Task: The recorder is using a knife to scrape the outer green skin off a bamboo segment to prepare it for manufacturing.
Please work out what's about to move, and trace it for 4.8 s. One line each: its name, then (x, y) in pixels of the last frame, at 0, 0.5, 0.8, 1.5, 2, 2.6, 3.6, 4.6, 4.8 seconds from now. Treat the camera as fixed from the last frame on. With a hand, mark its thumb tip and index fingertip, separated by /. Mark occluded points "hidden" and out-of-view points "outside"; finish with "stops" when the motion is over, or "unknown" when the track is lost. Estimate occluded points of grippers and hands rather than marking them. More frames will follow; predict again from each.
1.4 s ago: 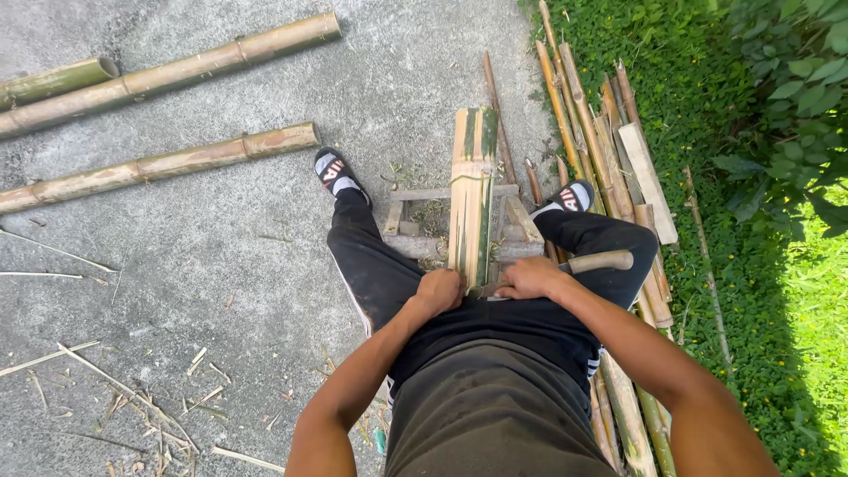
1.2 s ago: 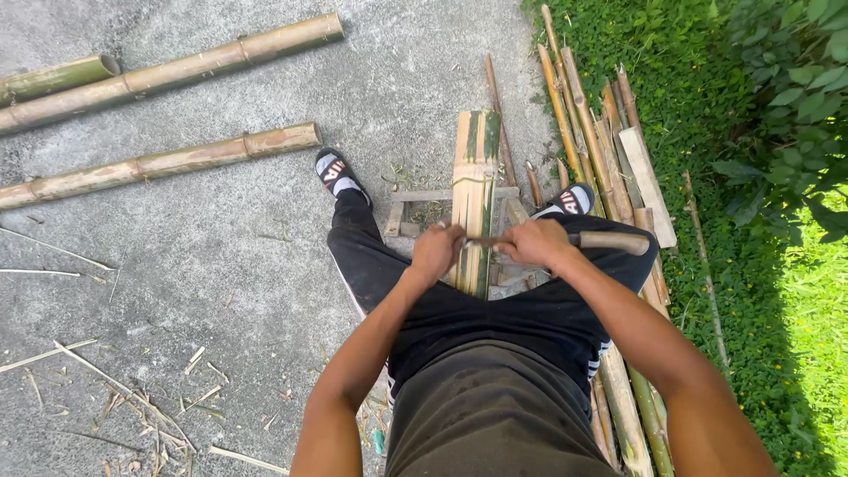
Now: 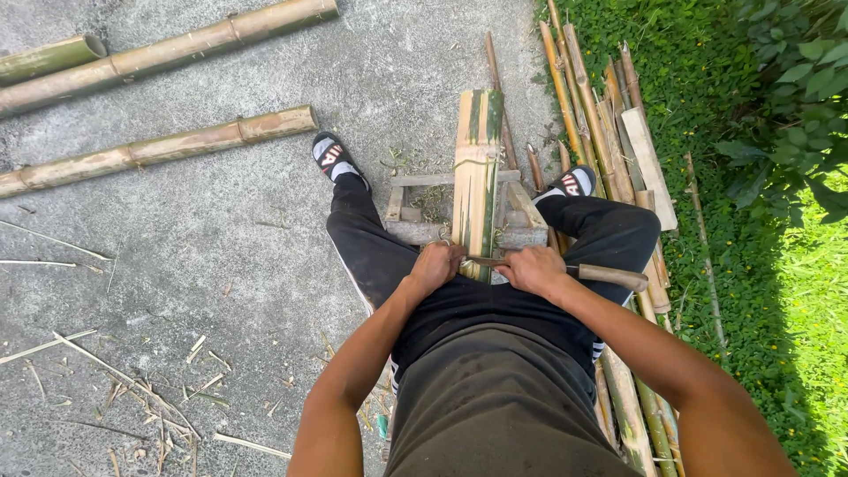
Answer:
wooden-handled knife: (550, 269) (547, 256) (534, 208) (556, 100) (555, 93) (555, 108) (557, 96) (556, 123) (558, 94)
left hand: (458, 255)/(463, 254) (424, 209)/(425, 208) (462, 173)/(455, 149) (457, 88)/(461, 73) (460, 84)/(464, 80) (460, 101)/(462, 94) (464, 91)/(468, 85) (461, 120)/(466, 113) (463, 87)/(468, 82)
right hand: (496, 270)/(514, 267) (496, 252)/(513, 256) (516, 204)/(528, 215) (500, 98)/(517, 99) (494, 91)/(510, 94) (497, 111)/(513, 111) (500, 98)/(515, 100) (502, 126)/(515, 127) (502, 97)/(516, 97)

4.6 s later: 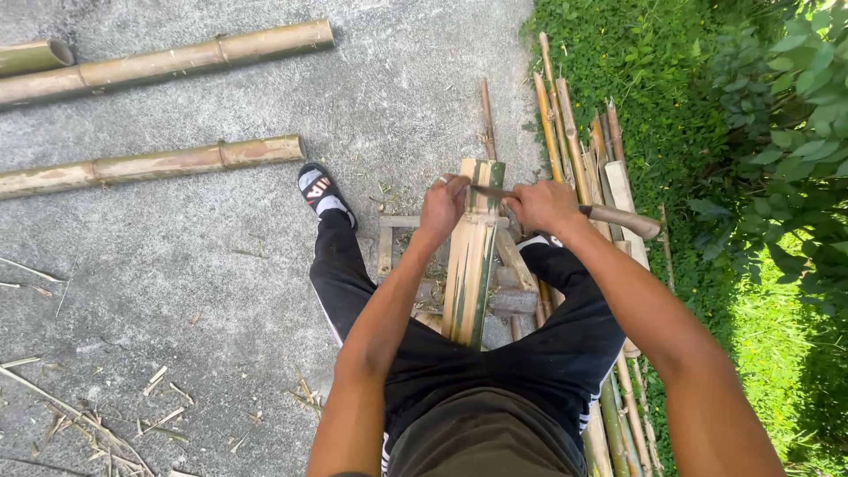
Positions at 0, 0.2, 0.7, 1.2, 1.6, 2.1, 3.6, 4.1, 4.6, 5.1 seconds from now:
wooden-handled knife: (560, 207) (565, 178) (561, 218) (568, 181) (567, 214) (558, 185) (554, 176) (556, 201) (553, 214) (551, 180)
left hand: (464, 188)/(470, 183) (469, 155)/(474, 149) (462, 205)/(466, 197) (474, 155)/(477, 148) (470, 195)/(475, 188) (463, 161)/(467, 157) (459, 151)/(465, 144) (459, 179)/(464, 172) (455, 202)/(459, 194) (459, 156)/(464, 146)
right hand: (507, 202)/(518, 201) (508, 172)/(522, 172) (505, 217)/(517, 215) (512, 174)/(527, 173) (510, 210)/(524, 209) (502, 179)/(514, 179) (497, 169)/(512, 170) (497, 197)/(513, 197) (495, 215)/(508, 213) (494, 173)/(508, 174)

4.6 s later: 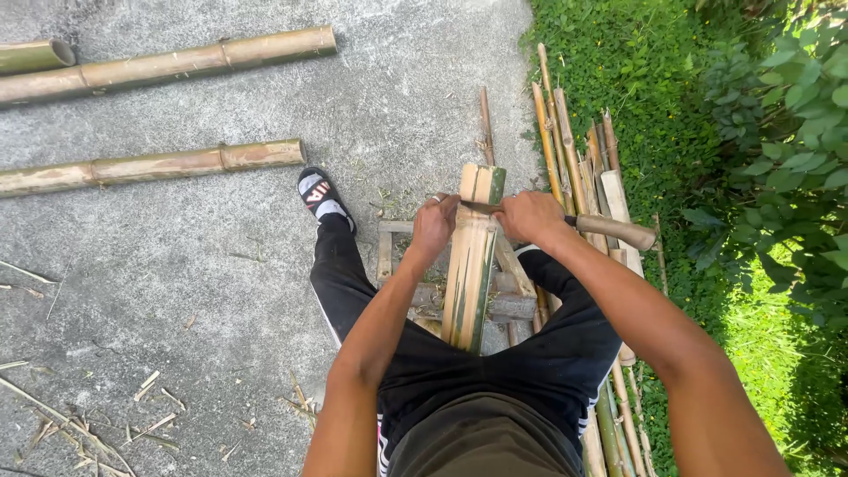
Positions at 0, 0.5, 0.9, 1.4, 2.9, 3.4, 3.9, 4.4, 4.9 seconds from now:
wooden-handled knife: (554, 217) (552, 184) (553, 212) (556, 194) (551, 180) (551, 213) (559, 185) (556, 190) (560, 192)
left hand: (457, 205)/(461, 197) (461, 160)/(466, 151) (458, 194)/(462, 185) (460, 177)/(465, 169) (455, 163)/(460, 156) (455, 202)/(460, 192) (461, 175)/(465, 164) (465, 171)/(467, 165) (464, 186)/(466, 182)
right hand: (497, 218)/(510, 216) (496, 176)/(510, 178) (496, 212)/(511, 211) (498, 190)/(512, 191) (494, 178)/(508, 179) (495, 216)/(509, 213) (500, 184)/(512, 183) (498, 188)/(515, 190) (501, 196)/(515, 194)

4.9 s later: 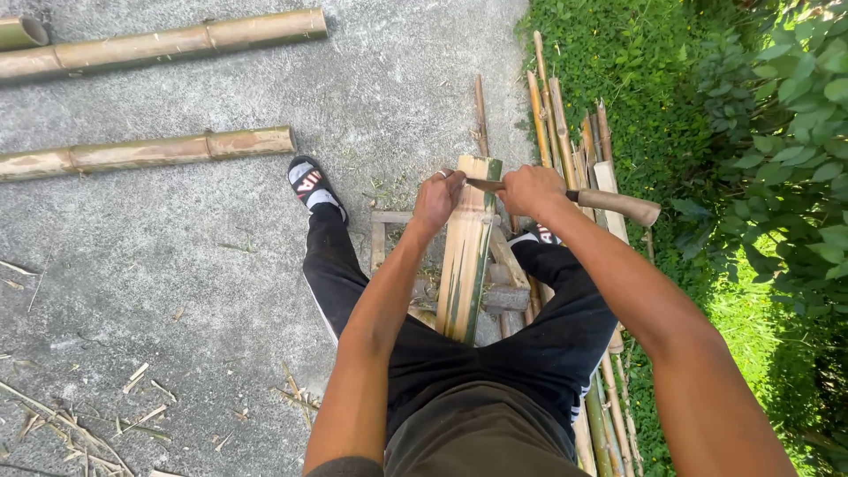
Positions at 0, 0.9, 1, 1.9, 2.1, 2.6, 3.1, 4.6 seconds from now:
wooden-handled knife: (559, 193) (555, 202) (552, 200) (556, 202) (550, 211) (558, 210) (556, 211) (528, 204)
left hand: (462, 185)/(464, 180) (456, 197)/(459, 191) (457, 187)/(460, 179) (458, 202)/(460, 195) (447, 215)/(451, 209) (463, 186)/(466, 177) (463, 195)/(467, 189) (491, 247)/(438, 218)
right hand: (500, 196)/(513, 194) (497, 209)/(509, 208) (493, 202)/(508, 201) (497, 212)/(510, 206) (497, 221)/(511, 213) (501, 206)/(513, 205) (500, 208)/(512, 206) (501, 202)/(515, 195)

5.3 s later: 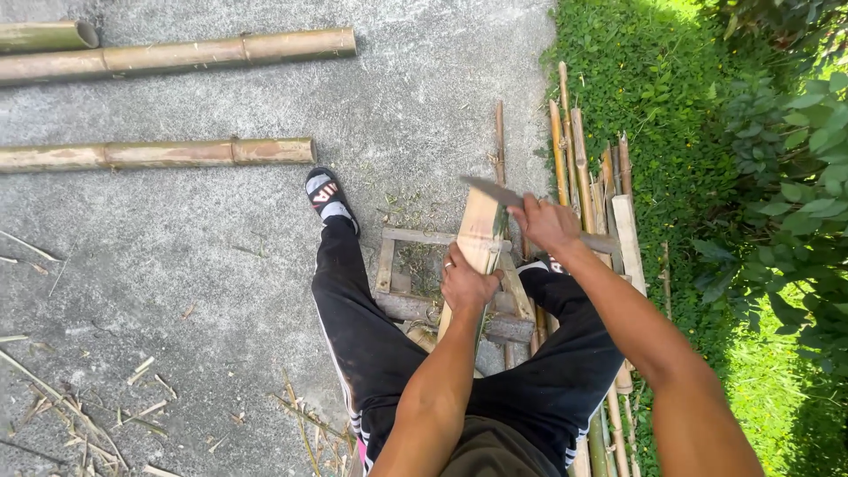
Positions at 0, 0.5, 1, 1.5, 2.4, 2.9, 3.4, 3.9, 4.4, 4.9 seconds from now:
wooden-handled knife: (537, 212) (531, 229) (534, 231) (541, 215) (534, 226) (534, 233) (542, 216) (541, 217) (522, 224) (536, 225)
right hand: (513, 203)/(532, 205) (508, 222)/(522, 201) (506, 227)/(521, 200) (509, 232)/(519, 203) (506, 225)/(521, 197) (503, 231)/(514, 202) (505, 228)/(516, 201) (504, 227)/(514, 201) (495, 217)/(512, 195) (511, 233)/(521, 208)

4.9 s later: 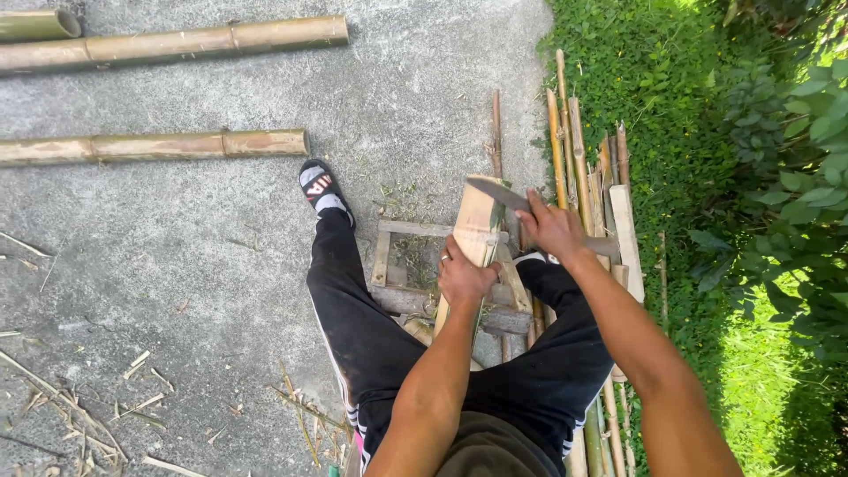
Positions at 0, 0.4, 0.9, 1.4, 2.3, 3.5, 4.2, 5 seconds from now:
wooden-handled knife: (541, 213) (534, 222) (530, 225) (530, 229) (584, 311) (543, 245) (555, 243) (546, 292)
left hand: (497, 267)/(445, 235) (498, 268)/(445, 236) (499, 269)/(446, 235) (498, 270)/(446, 236) (504, 271)/(452, 232) (472, 236)/(453, 216) (466, 218)/(462, 217) (462, 270)/(459, 267)
right hand: (515, 222)/(525, 196) (509, 229)/(517, 201) (507, 223)/(516, 197) (512, 229)/(523, 204) (601, 296)/(583, 282) (530, 239)/(534, 248) (509, 239)/(526, 239) (502, 290)/(521, 288)

